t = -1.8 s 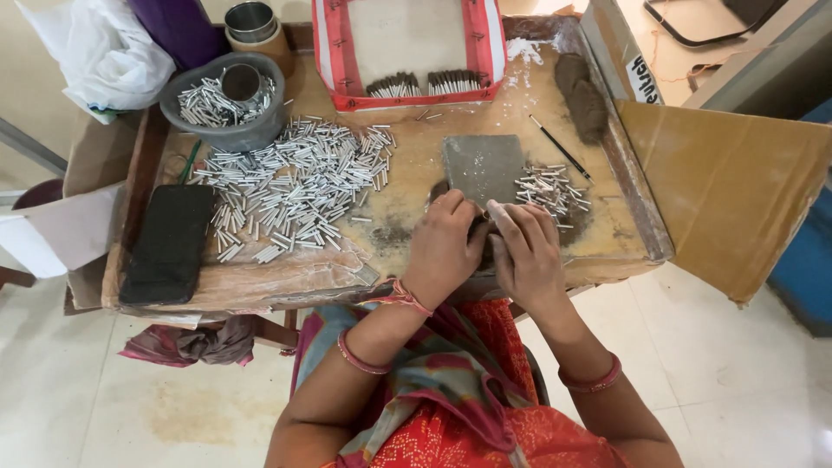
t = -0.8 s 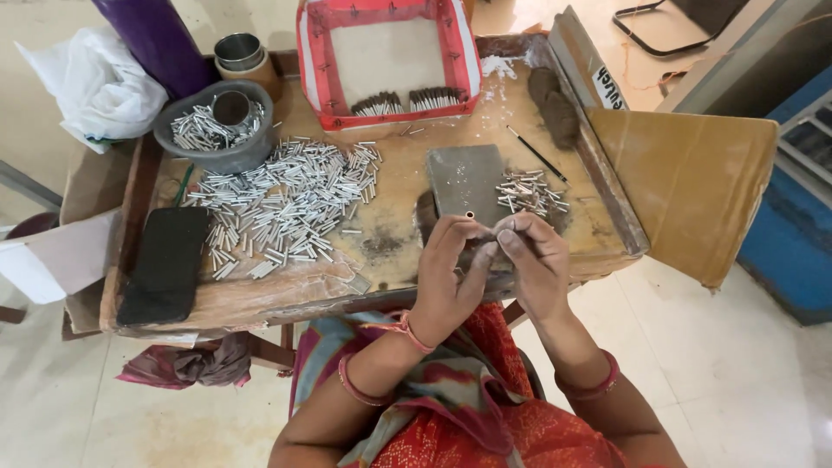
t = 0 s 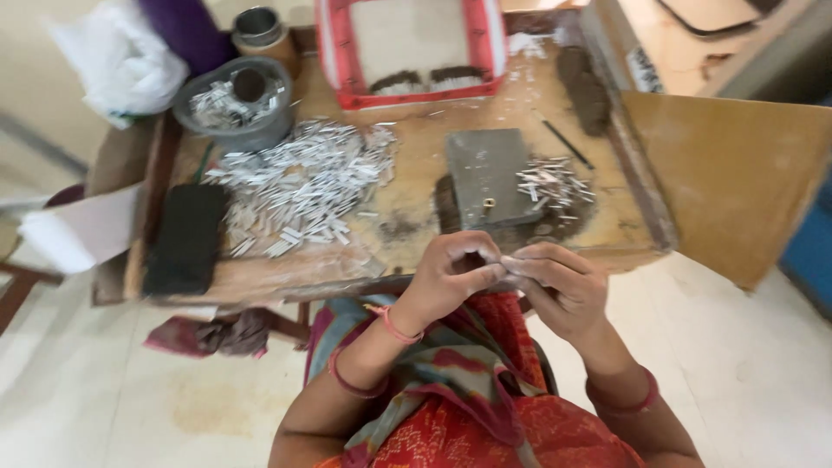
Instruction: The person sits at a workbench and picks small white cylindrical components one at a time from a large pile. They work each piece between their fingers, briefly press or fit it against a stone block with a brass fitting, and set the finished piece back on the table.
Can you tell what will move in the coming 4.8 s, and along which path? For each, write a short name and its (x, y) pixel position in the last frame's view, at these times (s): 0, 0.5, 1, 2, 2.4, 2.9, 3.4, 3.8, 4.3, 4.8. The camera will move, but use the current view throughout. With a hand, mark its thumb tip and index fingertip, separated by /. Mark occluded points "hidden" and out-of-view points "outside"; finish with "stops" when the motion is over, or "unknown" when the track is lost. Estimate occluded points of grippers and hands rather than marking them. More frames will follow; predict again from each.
left hand: (498, 267)/(492, 266) (375, 223)/(371, 216) (418, 230)/(419, 220) (514, 270)/(521, 264) (521, 270)/(525, 263) (518, 270)/(524, 264) (518, 274)/(522, 268) (517, 275)/(521, 269) (518, 278)/(526, 268) (524, 277)/(532, 267)
right hand: (510, 274)/(513, 260) (492, 275)/(494, 267) (495, 279)/(498, 270) (486, 313)/(495, 305) (492, 313)/(500, 306) (492, 312)/(500, 308) (492, 317)/(497, 310) (491, 322)/(494, 313) stops

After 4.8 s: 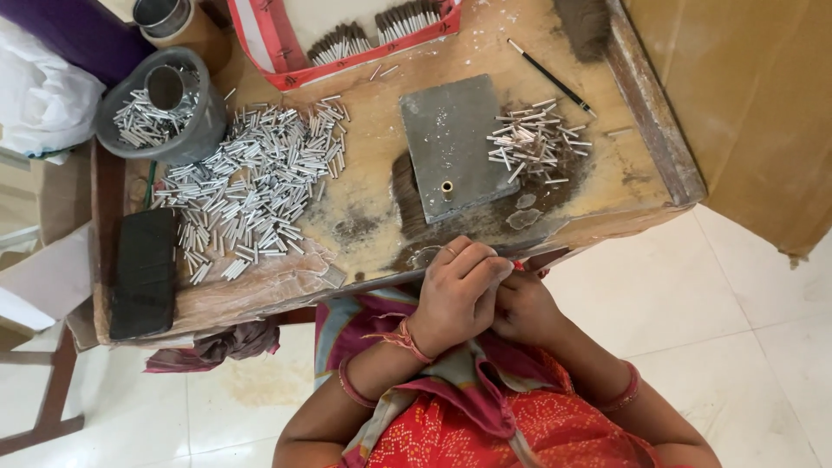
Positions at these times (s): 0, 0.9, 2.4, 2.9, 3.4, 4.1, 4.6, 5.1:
small brass cylinder: (447, 190) (447, 190) (447, 190) (447, 190) (447, 190) (447, 190) (447, 190) (428, 197)
small white tube: hidden (512, 272) (495, 273) (493, 265) (493, 270) (496, 273) (474, 196) hidden
left hand: (498, 275)/(505, 266) (494, 279)/(500, 268) (487, 278)/(480, 274) (486, 273)/(473, 270) (487, 272)/(483, 272) (488, 272)/(478, 274) (439, 204)/(431, 204) (423, 180)/(417, 169)
right hand: (488, 308)/(486, 293) (529, 273)/(520, 277) (520, 274)/(515, 267) (510, 275)/(511, 268) (509, 277)/(500, 268) (500, 277)/(503, 275) (486, 203)/(482, 199) (455, 187)/(446, 178)

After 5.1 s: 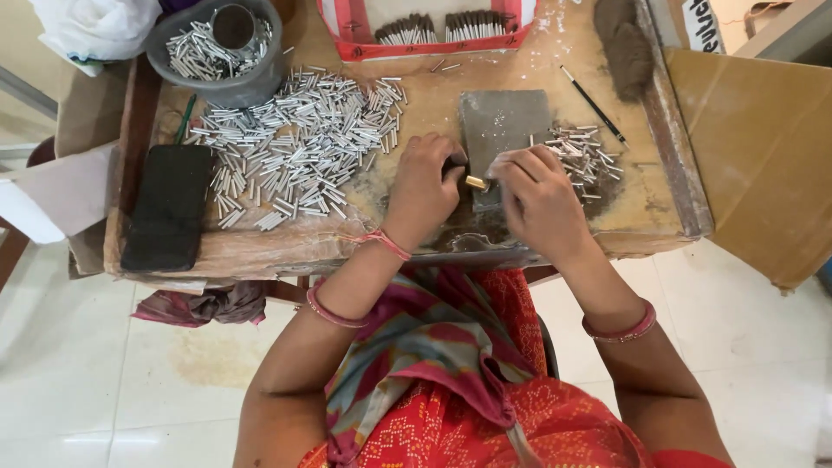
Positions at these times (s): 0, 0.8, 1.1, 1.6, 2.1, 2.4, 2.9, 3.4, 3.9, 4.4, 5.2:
small brass cylinder: (477, 183) (507, 158) (507, 150) (507, 157) stops
left hand: (459, 172)/(457, 161) (445, 118)/(451, 117) (424, 111)/(450, 119) (428, 117)/(456, 121) (416, 120)/(433, 127) (424, 187)/(425, 167) (434, 198)/(432, 178) (457, 224)/(451, 219) (403, 191)/(402, 168) (400, 218)/(404, 191) (485, 261)/(487, 241)
right hand: (498, 181)/(494, 170) (506, 164)/(506, 146) (507, 162)/(514, 143) (450, 197)/(446, 184) (448, 180)/(444, 168) (449, 182)/(444, 171) (474, 184)/(469, 183) (470, 246)/(462, 235) (480, 231)/(477, 222) (473, 231)/(476, 223) (514, 244)/(510, 237)

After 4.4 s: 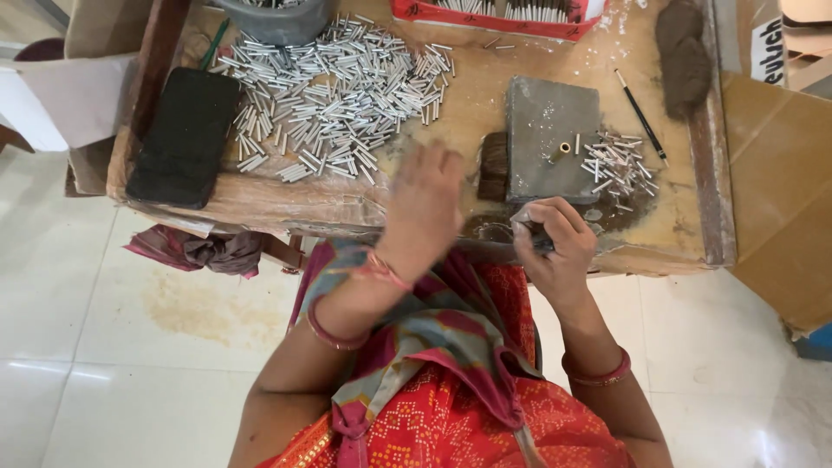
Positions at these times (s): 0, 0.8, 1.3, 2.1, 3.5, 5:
small white tube: hidden (549, 230) (553, 249) (548, 256) (565, 280) hidden
left hand: (442, 194)/(454, 166) (542, 255)/(556, 235) (544, 255)/(541, 245) (540, 259)/(530, 253) (556, 278)/(544, 276) (513, 130)/(514, 132)
right hand: (519, 221)/(525, 214) (565, 242)/(562, 235) (576, 265)/(580, 259) (561, 258)/(565, 256) (568, 280)/(585, 279) (549, 183)/(546, 178)

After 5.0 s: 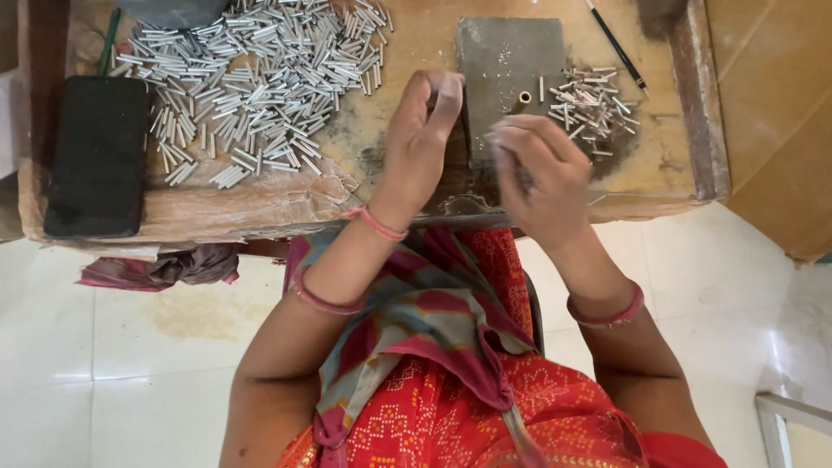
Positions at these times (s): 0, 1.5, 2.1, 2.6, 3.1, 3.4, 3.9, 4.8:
left hand: (454, 85)/(459, 86) (486, 210)/(486, 199) (475, 206)/(470, 200) (358, 101)/(368, 89) (431, 196)/(453, 173) (479, 223)/(487, 205) (497, 264)/(498, 239) (499, 261)/(490, 256)
right hand: (503, 141)/(497, 135) (508, 201)/(498, 201) (489, 204)/(496, 199) (488, 193)/(493, 186) (487, 200)/(489, 196) (521, 207)/(512, 207) (520, 261)/(508, 236) (535, 264)/(532, 255)

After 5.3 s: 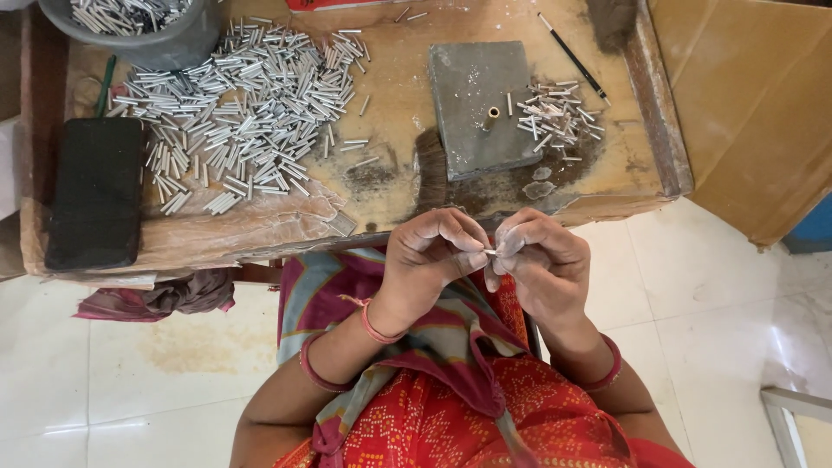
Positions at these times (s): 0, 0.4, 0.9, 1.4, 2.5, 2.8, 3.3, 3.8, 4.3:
small white tube: (490, 252) (490, 254) (488, 253) (495, 257) (514, 278) (513, 277) (511, 277) (510, 281) hidden
left hand: (480, 255)/(473, 250) (482, 259)/(472, 252) (482, 260)/(473, 253) (487, 264)/(483, 260) (504, 274)/(492, 277) (504, 280)/(491, 272) (504, 280)/(487, 277) (503, 286)/(485, 283) (481, 213)/(470, 219)
right hand: (512, 256)/(507, 250) (510, 256)/(507, 248) (498, 258)/(499, 251) (508, 264)/(507, 254) (518, 274)/(528, 270) (516, 278)/(525, 272) (515, 272)/(521, 265) (514, 281)/(512, 273) (490, 206)/(490, 202)

